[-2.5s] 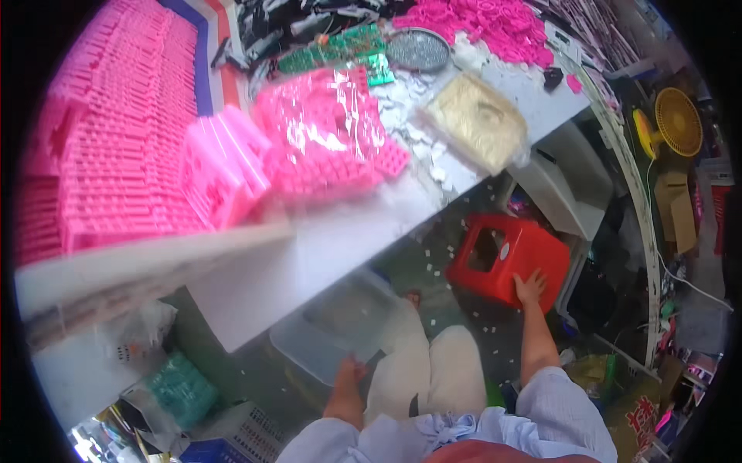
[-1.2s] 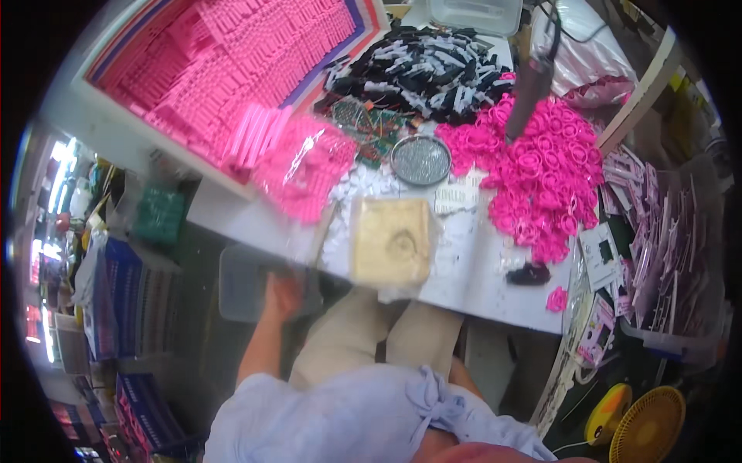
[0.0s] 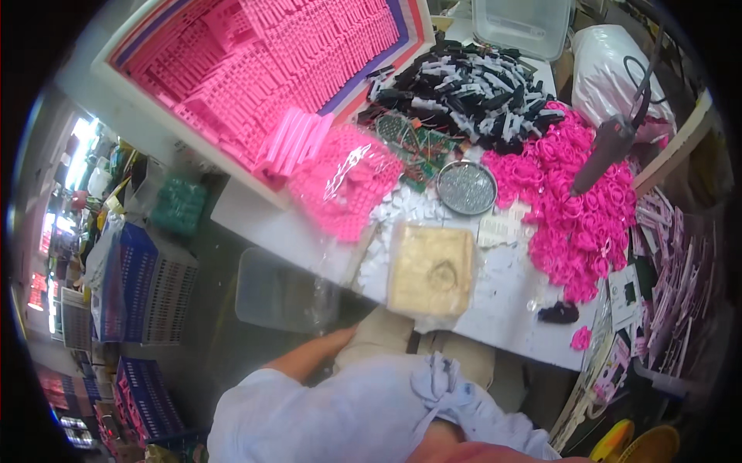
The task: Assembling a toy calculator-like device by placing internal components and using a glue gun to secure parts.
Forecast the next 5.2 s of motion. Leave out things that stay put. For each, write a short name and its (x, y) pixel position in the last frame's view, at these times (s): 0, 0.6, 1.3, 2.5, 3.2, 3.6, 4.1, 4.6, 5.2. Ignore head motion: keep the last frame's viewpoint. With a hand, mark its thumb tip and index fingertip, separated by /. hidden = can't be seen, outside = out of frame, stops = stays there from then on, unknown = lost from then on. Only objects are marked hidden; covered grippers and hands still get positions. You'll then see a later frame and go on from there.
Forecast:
pink toy front panel: hidden hidden hidden hidden hidden (213, 88) (410, 255) (406, 241) (308, 145)
left hand: (361, 322)/(367, 334) (392, 297)/(394, 260) (408, 319)/(410, 267) (326, 211)/(315, 181) (266, 132)/(256, 119) (238, 122)/(232, 109) (357, 255)/(378, 248) (363, 255)/(373, 242) (373, 226)/(380, 214)
right hand: (467, 358)/(463, 360) (490, 367)/(489, 363) (454, 294)/(459, 284) (581, 437)/(600, 444) (546, 386)/(572, 379) (507, 326)/(519, 312) (428, 285)/(441, 253) (439, 271)/(444, 244) (475, 261)/(485, 253)

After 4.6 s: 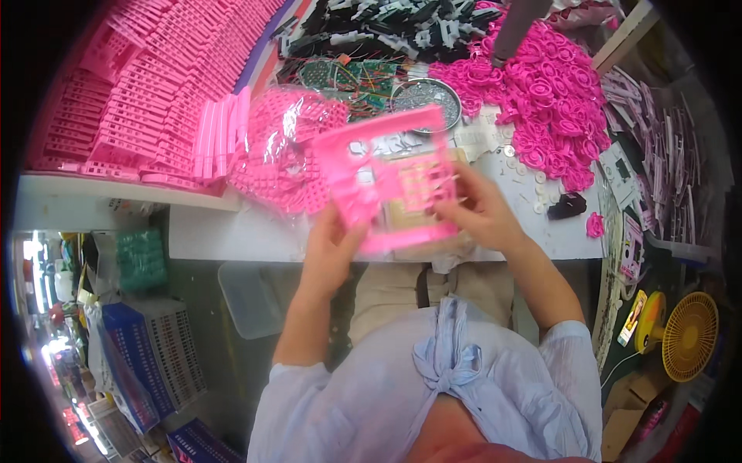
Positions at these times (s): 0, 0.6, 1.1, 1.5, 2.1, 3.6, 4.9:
pink toy front panel: (388, 182) (235, 123) (235, 123) (235, 123) (220, 105) (460, 230) (441, 185)
magenta plastic knob: hidden (466, 155) (448, 217) (443, 202) stops
Hello Kitty printed faceplate: (620, 177) (620, 177) (620, 177) (620, 177) (620, 177) (620, 177) (422, 205)
left hand: (346, 217)/(351, 198) (346, 179)/(347, 163) (438, 232)/(434, 217) (440, 261)/(443, 221) (227, 116)/(205, 113) (405, 224)/(413, 196) (413, 220)/(369, 178)
right hand: (441, 202)/(434, 170) (471, 178)/(478, 166) (457, 213)/(457, 204) (455, 195)/(458, 191) (481, 193)/(479, 179) (526, 205)/(510, 177) (465, 207)/(461, 174)

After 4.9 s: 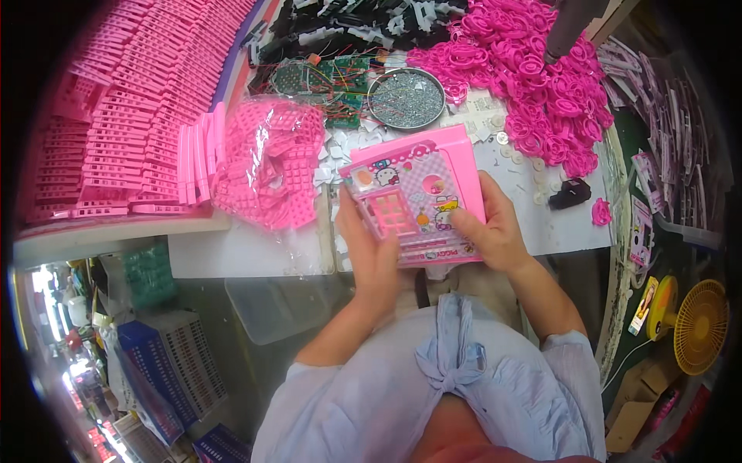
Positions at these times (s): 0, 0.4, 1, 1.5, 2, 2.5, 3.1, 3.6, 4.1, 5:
pink toy front panel: (423, 191) (431, 186) (420, 203) (397, 186) (392, 187) (380, 179) (432, 185) (424, 201) (417, 195) (417, 192)
Hello Kitty printed faceplate: (412, 206) (381, 211) (409, 226) (399, 203) (395, 201) (390, 189) (420, 159) (418, 189) (408, 175) (409, 169)
left hand: (398, 229)/(350, 186) (396, 232)/(323, 182) (409, 241)/(349, 190) (340, 176)/(339, 158) (308, 172)/(334, 164) (306, 167)/(327, 165) (377, 190)/(378, 167) (387, 212)/(402, 189) (421, 243)/(434, 215) (436, 220)/(442, 198)
right hand: (453, 212)/(448, 173) (455, 212)/(448, 173) (440, 244)/(431, 193) (455, 246)/(443, 197) (459, 257)/(449, 196) (438, 221)/(433, 196) (466, 175)/(455, 153) (463, 188)/(445, 163) (470, 183)/(458, 162) (485, 145)/(477, 118)

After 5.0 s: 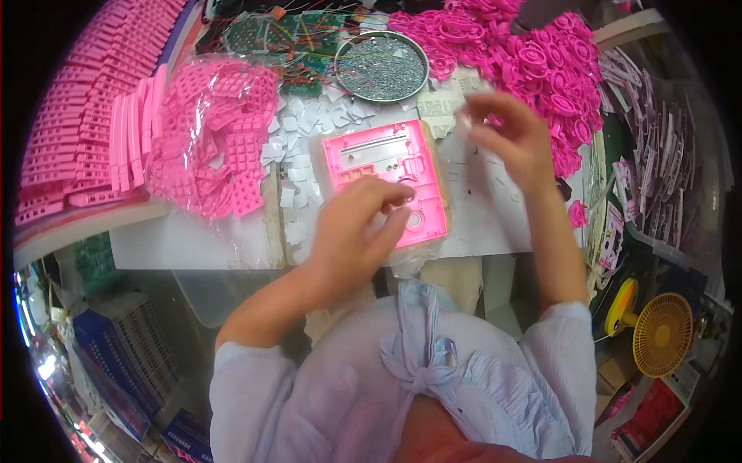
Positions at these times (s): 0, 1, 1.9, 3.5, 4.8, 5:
pink toy front panel: (385, 179) (389, 183) (391, 191) (389, 181) (386, 196) (386, 196)
small white washer: (464, 120) hidden (407, 195) stops
gray electric screwdriver: (539, 14) (539, 14) (539, 14) (484, 194) (634, 85) (628, 71)
square wired circuit board: hidden hidden hidden hidden (263, 37) (289, 38)
left hand: (408, 217)/(416, 192) (385, 229)/(390, 205) (411, 63)/(403, 65) (404, 219)/(400, 209) (245, 35)/(233, 35) (274, 28)/(250, 10)
right hand: (472, 134)/(468, 102) (416, 187)/(414, 175) (594, 75)/(604, 59) (413, 198)/(433, 179) (576, 80)/(596, 58) (568, 78)/(584, 51)

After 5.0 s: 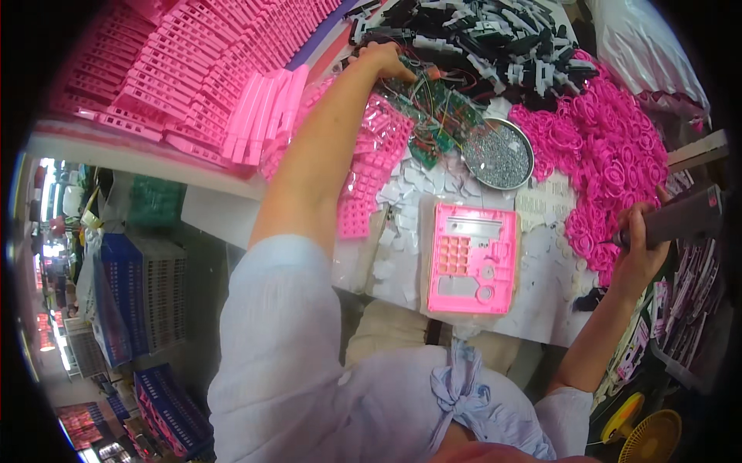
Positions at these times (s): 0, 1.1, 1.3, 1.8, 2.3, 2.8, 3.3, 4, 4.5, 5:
gray electric screwdriver: (678, 218) (645, 155) stops
square wired circuit board: (420, 90) (340, 43) (329, 3) (410, 35) (438, 246) (427, 209) (417, 212) (458, 363) (416, 339) (415, 325)
long tan circuit board: hidden (387, 69) (405, 79) (462, 118) (459, 123) stops
left hand: (411, 77)/(392, 49) (326, 16)/(323, 11) (337, 12)/outside (365, 53)/(387, 25) (431, 276)/(438, 242) (411, 218)/(431, 210) (401, 231)/(428, 212) (441, 362)/(458, 357) (401, 346)/(405, 333) (401, 331)/(404, 322)
right hand: (636, 210)/(655, 185) (600, 258)/(615, 245) (549, 241)/(547, 228) (543, 165)/(506, 156) (478, 244)/(468, 236) (506, 240)/(495, 232) (452, 246)/(433, 237) (591, 353)/(604, 335) (393, 188)/(382, 180) (409, 189)/(395, 178)

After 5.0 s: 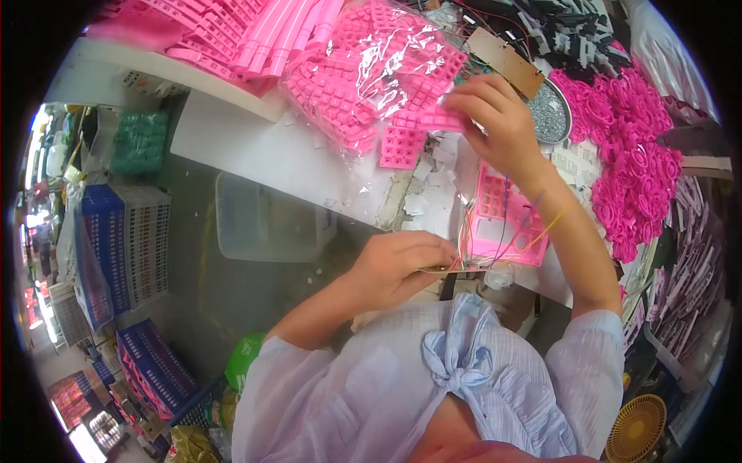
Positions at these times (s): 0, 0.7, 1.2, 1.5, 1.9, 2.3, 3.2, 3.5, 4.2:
gray electric screwdriver: (701, 139) (701, 139) (701, 139) (701, 139) (701, 139) (701, 139) (701, 139) (701, 139) (679, 173)
square wired circuit board: (452, 269) (474, 331) (480, 297) (480, 239) (506, 262) (504, 200) (502, 199) (509, 199) (509, 199)
pink button keypad: (441, 119) (497, 199) (487, 196) (497, 195) (497, 195) hidden hidden hidden hidden
left hand: (440, 273)/(447, 262) (449, 324)/(468, 320) (457, 309)/(471, 289) (466, 246)/(483, 239) (489, 279)/(497, 263) (451, 296)/(468, 250) (475, 256)/(489, 218) (567, 131)/(563, 122) (558, 158)/(549, 151)
right hand: (459, 119)/(450, 103) (509, 201)/(513, 189) (482, 249)/(486, 193) (538, 234)/(512, 199) (518, 271)/(506, 239) (510, 195)/(501, 174) (514, 236)/(511, 201) (709, 171)/(715, 167) (654, 154)/(644, 128)

